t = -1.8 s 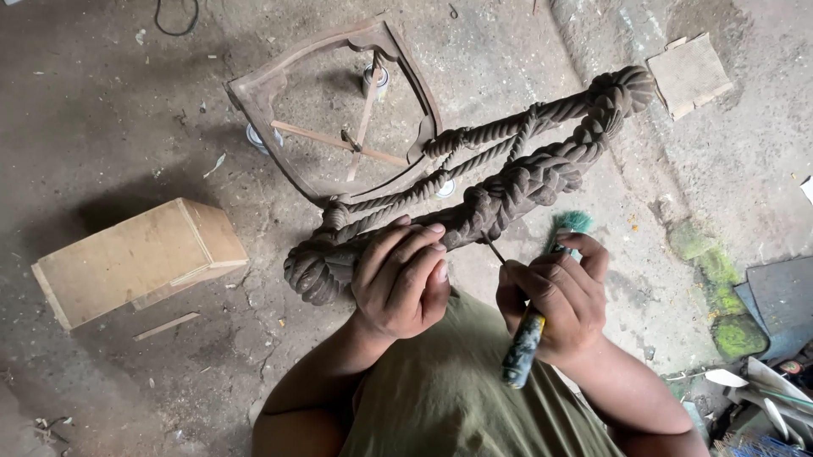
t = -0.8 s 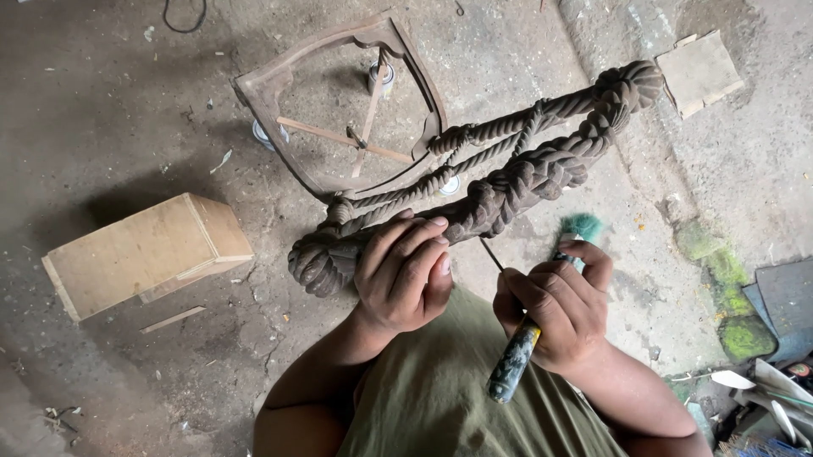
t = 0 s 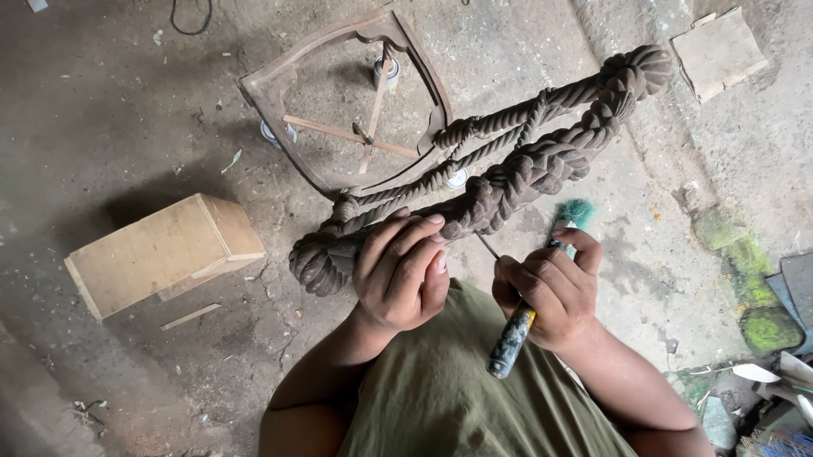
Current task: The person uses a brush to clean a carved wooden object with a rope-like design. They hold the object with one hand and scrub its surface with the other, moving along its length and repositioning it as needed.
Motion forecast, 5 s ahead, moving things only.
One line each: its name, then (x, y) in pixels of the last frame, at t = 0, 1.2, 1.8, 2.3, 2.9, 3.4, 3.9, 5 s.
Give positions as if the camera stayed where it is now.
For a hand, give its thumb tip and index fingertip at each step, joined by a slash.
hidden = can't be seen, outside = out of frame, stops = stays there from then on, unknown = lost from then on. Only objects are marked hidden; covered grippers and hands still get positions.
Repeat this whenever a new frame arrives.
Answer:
green-bristled paintbrush: (537, 287) (657, 308) (531, 357) (453, 375) (539, 367) (563, 374) (600, 373) (651, 307)
thin metal pick: (489, 248) (424, 312) hidden hidden (452, 191) (446, 203) (431, 161) (487, 140)
left hand: (445, 260)/(444, 238) (413, 320)/(416, 305) (361, 242)/(373, 218) (323, 236)/(334, 230) (460, 214)/(460, 210) (453, 215)/(462, 211) (443, 184)/(454, 174) (502, 154)/(504, 150)
right hand: (504, 263)/(504, 271) (618, 322)/(641, 268) (511, 326)/(514, 304) (417, 360)/(416, 321) (505, 354)/(513, 318) (534, 359)/(544, 323) (567, 357)/(588, 322) (637, 317)/(648, 276)

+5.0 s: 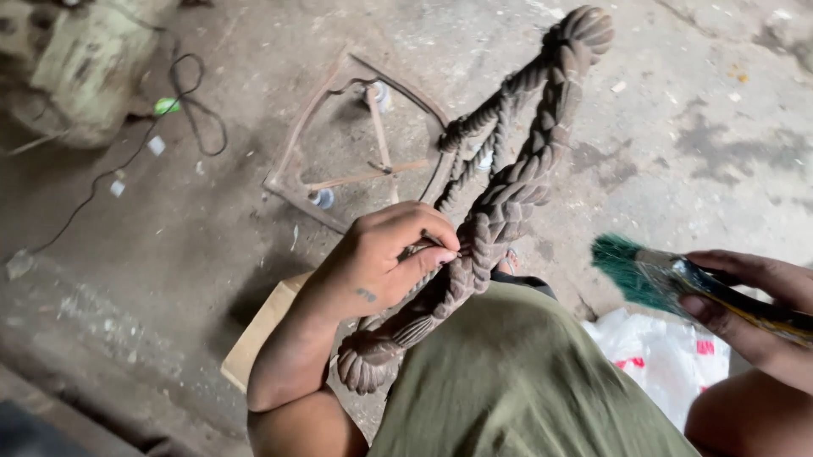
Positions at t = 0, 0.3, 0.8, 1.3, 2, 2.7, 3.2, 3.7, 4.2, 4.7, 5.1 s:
green-bristled paintbrush: (705, 289) (664, 333) (677, 287) (672, 318) (681, 316) (656, 355) (694, 344) (701, 348) (706, 319) (621, 263) (617, 260)
thin metal pick: (432, 245) (451, 202) (470, 226) hidden hidden hidden hidden hidden hidden (556, 242) (538, 241)
left hand: (452, 249)/(451, 249) (470, 212)/(471, 207) (496, 231)/(502, 225) (518, 232)/(533, 237) (536, 242)/(542, 239) (510, 233)/(514, 215) (553, 220)/(550, 223) (537, 253)/(542, 240) (516, 280)/(516, 271) (570, 250)/(547, 235) (498, 186)/(514, 161)
right hand: (692, 306)/(692, 254) (650, 360)/(676, 320) (646, 264)/(673, 242) (634, 289)/(661, 266) (637, 296)/(662, 268) (601, 361)/(580, 327) (629, 319)/(635, 284) (633, 321)/(644, 286) (669, 293)/(645, 280) (553, 253)/(559, 239) (559, 249)/(559, 242)

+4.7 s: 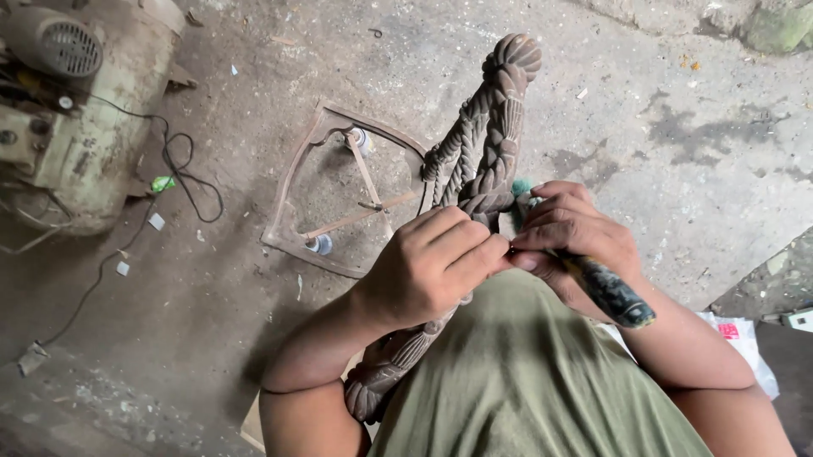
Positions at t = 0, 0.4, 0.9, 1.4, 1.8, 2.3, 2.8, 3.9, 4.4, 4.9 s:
green-bristled paintbrush: (574, 258) (571, 256) (580, 246) (587, 221) (586, 205) (580, 257) (571, 244) (594, 242) (529, 199) (545, 179)
thin metal pick: (511, 250) (500, 253) (514, 227) (515, 228) (518, 208) (518, 232) (506, 220) (516, 240) hidden hidden
left hand: (518, 254)/(499, 245) (448, 212)/(459, 187) (453, 210)/(462, 185) (457, 211)/(465, 186) (456, 209)/(462, 185) (459, 209)/(465, 185) (456, 210)/(464, 186) (437, 209)/(456, 189) (429, 213)/(450, 192) (429, 212)/(449, 191)
right hand: (514, 261)/(518, 247) (518, 256)/(520, 250) (533, 237)/(536, 236) (534, 219)/(539, 227) (536, 198)/(539, 205) (531, 240)/(531, 239) (523, 231)/(524, 226) (551, 243)/(552, 246) (480, 220)/(489, 211) (487, 194)/(500, 192)

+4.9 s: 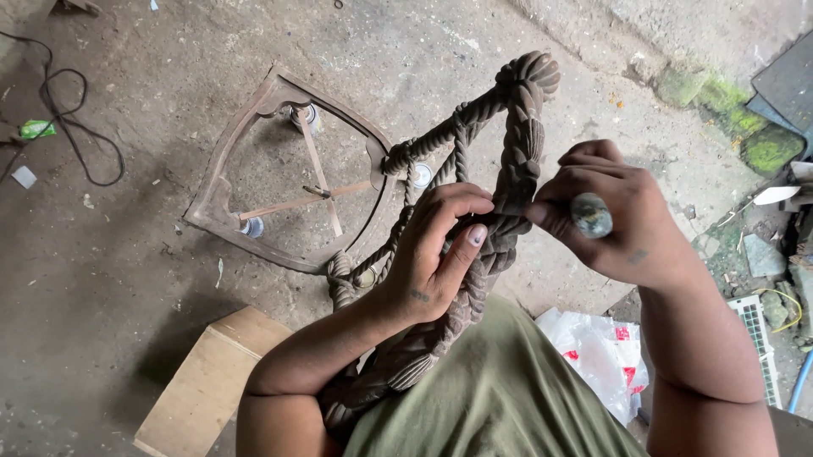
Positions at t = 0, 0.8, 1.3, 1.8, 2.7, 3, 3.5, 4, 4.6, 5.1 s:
green-bristled paintbrush: (589, 209) (584, 259) (562, 235) (694, 232) (643, 289) (675, 320) (681, 313) (683, 314) (681, 202) (651, 347)
thin metal pick: hidden (515, 255) (485, 248) (455, 241) (419, 227) (456, 279) hidden hidden (352, 208) (400, 235)
left hand: (475, 232)/(489, 208) (462, 230)/(480, 207) (487, 242)/(492, 218) (478, 254)/(477, 253) (444, 243)/(442, 232) (488, 291)/(487, 284) (481, 293)/(480, 290) (485, 285)/(479, 284) (384, 215)/(377, 201) (423, 250)/(420, 235)
right hand: (524, 216)/(537, 216) (520, 257)/(554, 271) (496, 240)/(495, 219) (724, 201)/(677, 189) (804, 355)/(655, 301) (705, 349)/(662, 327) (726, 325)/(668, 310) (725, 329)/(659, 309) (730, 190)/(681, 180) (761, 379)/(680, 332)

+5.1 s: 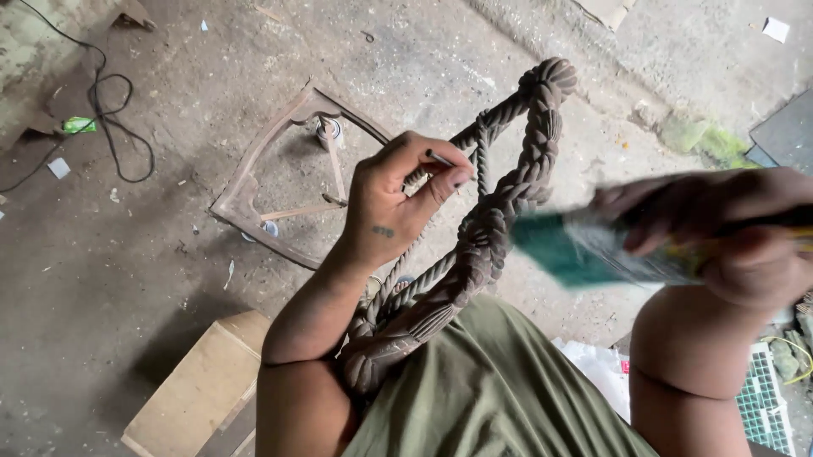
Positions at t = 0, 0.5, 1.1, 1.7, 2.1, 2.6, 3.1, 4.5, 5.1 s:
green-bristled paintbrush: (661, 245) (663, 283) (693, 285) (685, 272) (697, 270) (705, 267) (702, 268) (606, 259) (615, 213)
thin metal pick: (445, 161) (478, 239) (475, 233) hidden hidden hidden hidden hidden (561, 215)
left hand: (464, 175)/(462, 163) (505, 254)/(507, 243) (493, 243)/(495, 236) (526, 254)/(531, 250) (550, 248)/(547, 254) (552, 262)/(546, 260) (555, 248)/(549, 253) (611, 265)/(597, 266) (497, 220)/(481, 207)
right hand: (752, 246)/(685, 236) (639, 299)/(624, 291) (752, 297)/(688, 271) (710, 283)/(676, 270) (723, 268)/(678, 262) (748, 284)/(690, 264) (767, 308)/(695, 284) (577, 275)/(574, 266) (576, 221)/(575, 220)

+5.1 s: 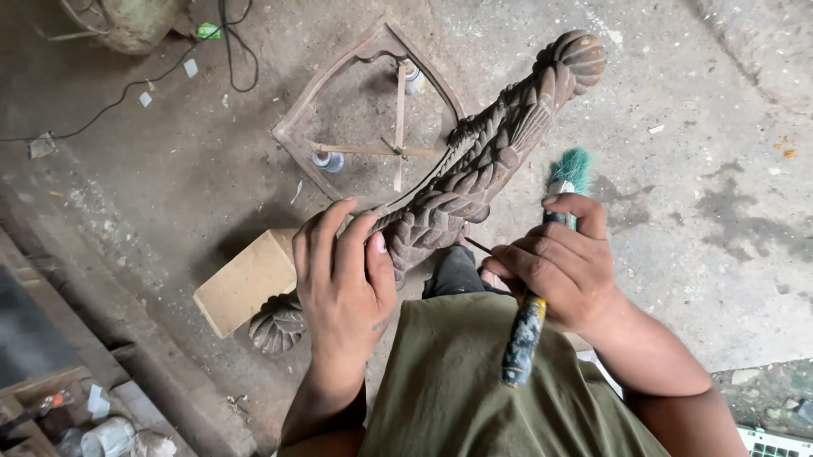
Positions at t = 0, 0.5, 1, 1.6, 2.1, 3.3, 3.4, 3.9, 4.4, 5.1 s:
green-bristled paintbrush: (545, 264) (529, 275) (515, 278) (515, 273) (520, 271) (551, 237) (571, 224) (560, 220) (560, 242) (555, 240)
thin metal pick: (479, 246) (475, 245) (467, 249) (467, 247) (466, 247) (487, 228) (491, 226) (508, 216) (511, 221) (500, 220)
left hand: (374, 236)/(374, 215) (373, 243)/(379, 226) (378, 244)/(384, 230) stops
right hand: (490, 259)/(497, 256) (481, 262)/(493, 278) (470, 271)/(479, 266) (472, 267)/(478, 266) (472, 269)/(480, 267) (520, 240)/(521, 232) (555, 210)/(554, 214) (537, 213)/(537, 216) (521, 235)/(523, 234) (518, 239)/(516, 236)

